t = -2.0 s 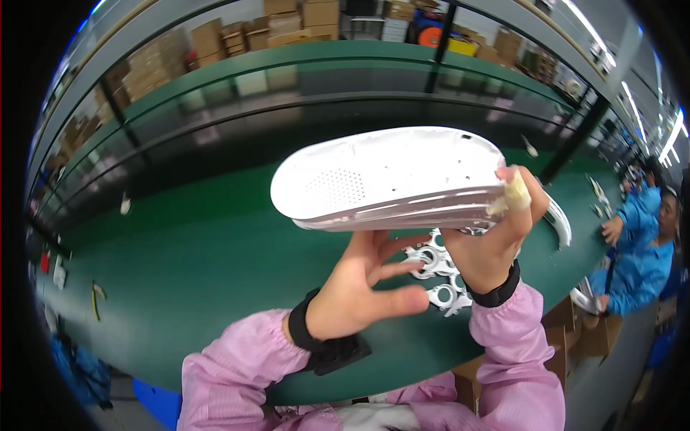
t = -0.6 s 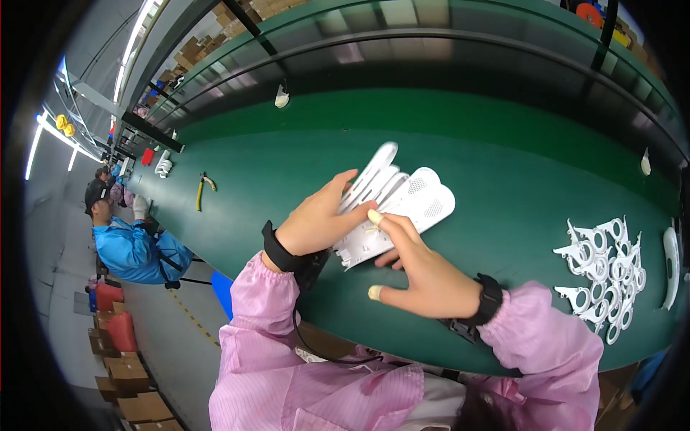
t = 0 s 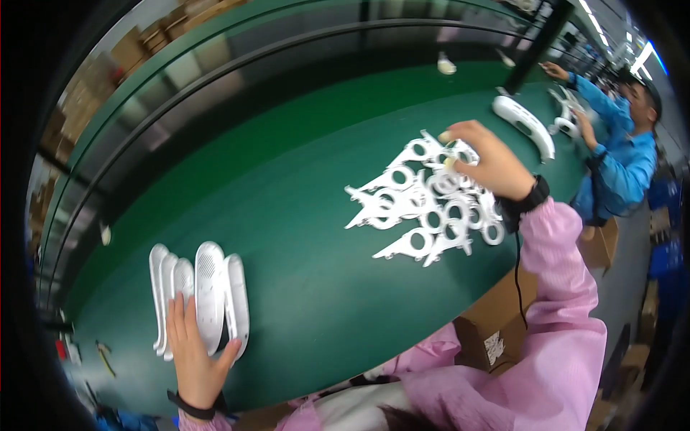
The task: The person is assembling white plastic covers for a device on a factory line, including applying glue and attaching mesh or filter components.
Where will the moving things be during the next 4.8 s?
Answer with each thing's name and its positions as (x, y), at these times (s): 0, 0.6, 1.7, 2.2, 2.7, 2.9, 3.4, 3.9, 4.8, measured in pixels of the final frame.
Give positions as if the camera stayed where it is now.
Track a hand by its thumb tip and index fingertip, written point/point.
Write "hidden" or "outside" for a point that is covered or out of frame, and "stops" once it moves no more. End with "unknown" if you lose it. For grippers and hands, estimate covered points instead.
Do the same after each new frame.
stack of white plastic covers: (199, 300) (188, 289) (149, 309) (149, 305) (155, 307) stops
white perforated plastic cover: (526, 123) (522, 123) (160, 298) (177, 297) (200, 283) (276, 299) (302, 303) (313, 302) (312, 307)
white plastic ring bracket: hidden hidden hidden hidden (450, 246) (450, 246) (464, 237) (338, 288) (331, 281)
left hand: (229, 345)/(191, 302) (203, 318)/(183, 298) (170, 322)/(139, 312) (180, 315)/(171, 306) (184, 306)/(177, 302) (241, 325)/(243, 320) (301, 338)/(281, 289) (313, 333)/(298, 296) (300, 343)/(292, 297)
right hand: (452, 167)/(449, 140) (531, 148)/(545, 131) (183, 330)/(180, 295) (297, 285)/(273, 269) (473, 257)/(460, 241) (480, 246)/(464, 231) (489, 231)/(468, 216) (370, 285)/(355, 276) (359, 291)/(347, 278)

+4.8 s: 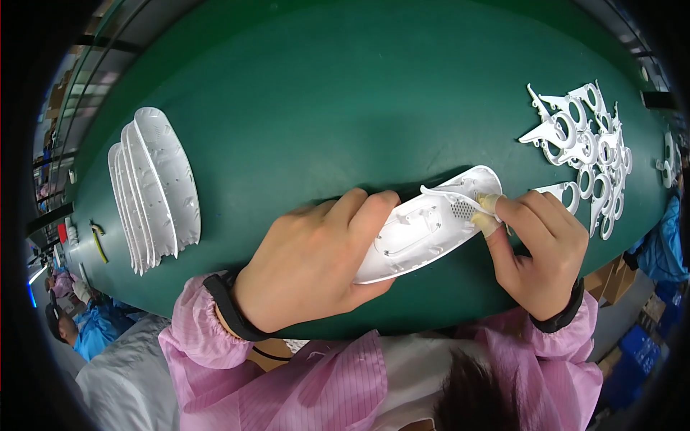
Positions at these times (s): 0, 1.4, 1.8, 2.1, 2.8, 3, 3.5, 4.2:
white perforated plastic cover: (423, 228) (414, 218) (411, 212) outside outside outside outside hidden
white perforated plastic cover: hidden hidden hidden hidden (168, 152) (166, 162) (424, 219) (422, 220)
white plastic ring bracket: (464, 198) (435, 189) (431, 180) hidden hidden hidden hidden hidden
white plastic ring bracket: hidden hidden hidden hidden (564, 147) (574, 144) (507, 235) (462, 190)
left hand: (373, 271)/(390, 202) (354, 249)/(395, 198) (356, 240)/(391, 192) (238, 73)/(230, 9) (173, 156)/(152, 137) (177, 185)/(158, 153) (350, 243)/(378, 201) (387, 274)/(384, 195)
right hand: (491, 225)/(495, 205) (463, 228)/(458, 213) (461, 223)/(442, 204) (552, 235)/(567, 203) (563, 169)/(566, 146) (587, 168)/(586, 155) (527, 246)/(531, 239) (477, 218)/(483, 204)

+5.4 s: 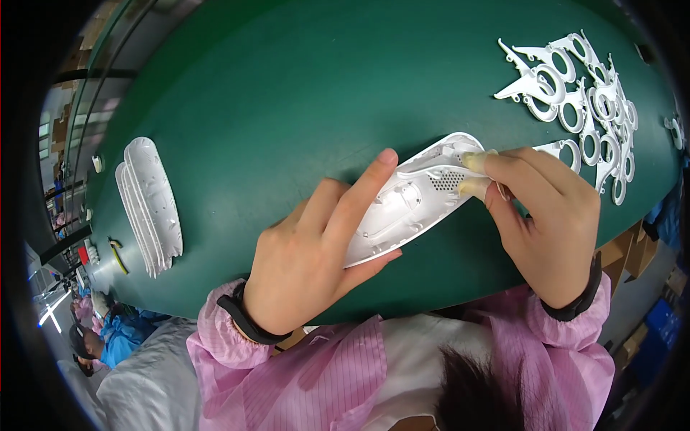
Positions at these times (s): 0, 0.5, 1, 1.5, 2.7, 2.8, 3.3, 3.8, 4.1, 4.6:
white perforated plastic cover: (408, 203) (399, 214) (399, 202) (406, 208) (409, 210) (391, 202) (420, 125) hidden hidden hidden
white plastic ring bracket: (444, 158) (434, 150) (430, 161) (436, 166) (441, 173) (423, 168) hidden hidden hidden hidden
white plastic ring bracket: (561, 154) (561, 154) (561, 154) (561, 154) (561, 154) (561, 154) (561, 154) (561, 154) (574, 157) (575, 151)
left hand: (372, 258)/(372, 163) (385, 257)/(345, 144) (371, 250)/(377, 176) (366, 252)/(374, 180) (363, 254)/(382, 189) (352, 254)/(362, 188) (372, 195)/(383, 111) unknown
right hand: (485, 189)/(477, 165) (472, 179)/(459, 163) (435, 252)/(448, 177) (462, 215)/(460, 186) (479, 217)/(483, 197) (490, 222)/(495, 180) (569, 192)/(576, 166) (576, 178)/(576, 158) (579, 173)/(586, 159) (588, 168)/(594, 158)

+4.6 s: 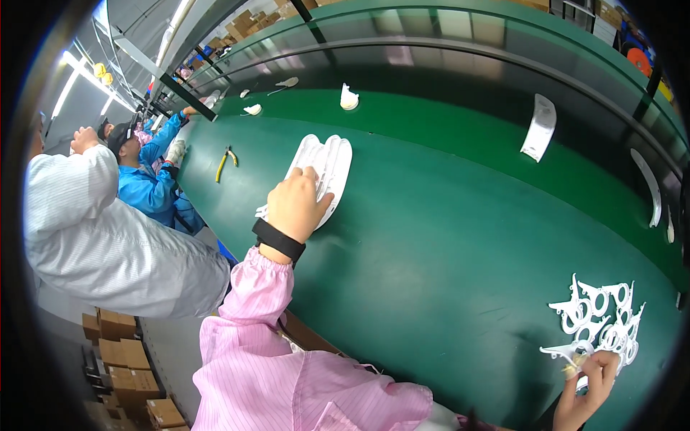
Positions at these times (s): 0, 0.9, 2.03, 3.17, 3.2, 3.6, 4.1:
white perforated plastic cover: (334, 175) (471, 325) (463, 331) (547, 165) stops
white perforated plastic cover: hidden hidden hidden hidden hidden (321, 181) (459, 261)
white plastic ring bracket: (569, 352) (503, 337) (489, 321) hidden hidden hidden hidden
white plastic ring bracket: hidden hidden hidden hidden hidden (568, 314) (583, 330)
left hand: (330, 198)/(312, 184) (440, 341)/(461, 302) (418, 339)/(467, 315) (382, 112)/(377, 100) (368, 114)/(361, 106) (316, 193)/(298, 186) (434, 260)/(439, 249)
right hand: (572, 368)/(579, 362) (512, 358)/(524, 340) (473, 362)/(488, 340) (565, 344)/(575, 326) (565, 345)/(574, 328) (564, 338)/(580, 322) (581, 340)/(589, 318)

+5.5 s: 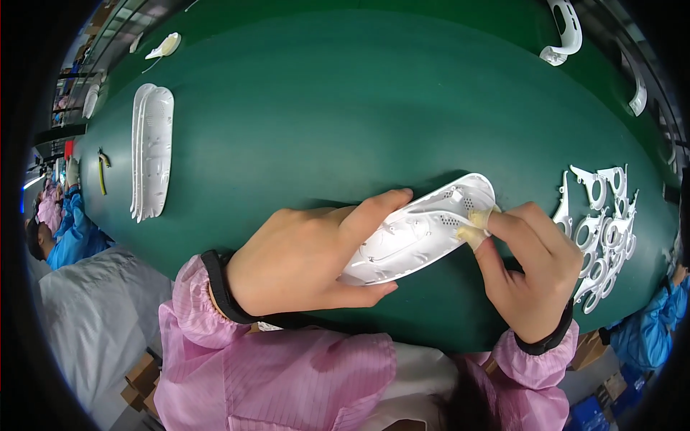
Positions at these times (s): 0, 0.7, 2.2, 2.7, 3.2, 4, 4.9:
white perforated plastic cover: (415, 234) (409, 230) outside stops
white perforated plastic cover: hidden hidden hidden (160, 112) (155, 121) (330, 214) (369, 239)
white plastic ring bracket: (563, 210) (563, 210) (563, 210) (550, 205) (543, 212) (471, 228) (409, 205)
left hand: (376, 287)/(399, 194) (372, 275)/(411, 189) outside (182, 127)/(166, 118) (160, 145)/(133, 135) (292, 228)/(297, 194) (328, 310)/(331, 190)
right hand: (482, 237)/(490, 223) (451, 230)/(462, 216) (538, 247)/(559, 235) (553, 239)/(563, 228) (547, 238)/(561, 228) (490, 266)/(515, 248) (442, 248)/(442, 230)

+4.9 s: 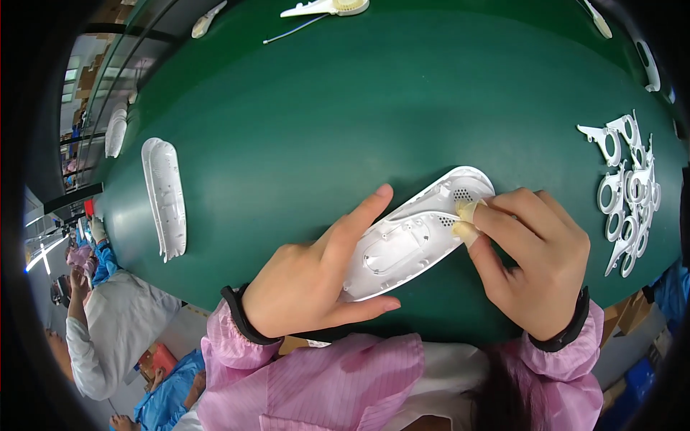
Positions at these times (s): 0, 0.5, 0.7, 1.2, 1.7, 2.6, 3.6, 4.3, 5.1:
white perforated plastic cover: (413, 237) (419, 246) (418, 242) (402, 223) (195, 28) outside stops
white perforated plastic cover: hidden hidden hidden hidden hidden (156, 86) (212, 10) (388, 184) (420, 246)
white plastic ring bracket: hidden hidden hidden (600, 138) (600, 138) (593, 237) (542, 211) (535, 186) (541, 180)
left hand: (388, 310)/(374, 199) (386, 301)/(410, 220) (381, 296)/(410, 226) (387, 283)/(423, 214) (161, 19)/(140, 8) (156, 116)/(143, 108) (198, 35)/(209, 19) (352, 201)/(350, 147) (369, 294)/(387, 188)
right hand: (483, 232)/(480, 216) (448, 266)/(468, 227) (453, 288)/(468, 236) (473, 268)/(473, 224) (611, 179)/(624, 146) (614, 245)/(607, 210) (537, 244)/(544, 189) (557, 207)/(569, 182) (549, 212)/(562, 194)

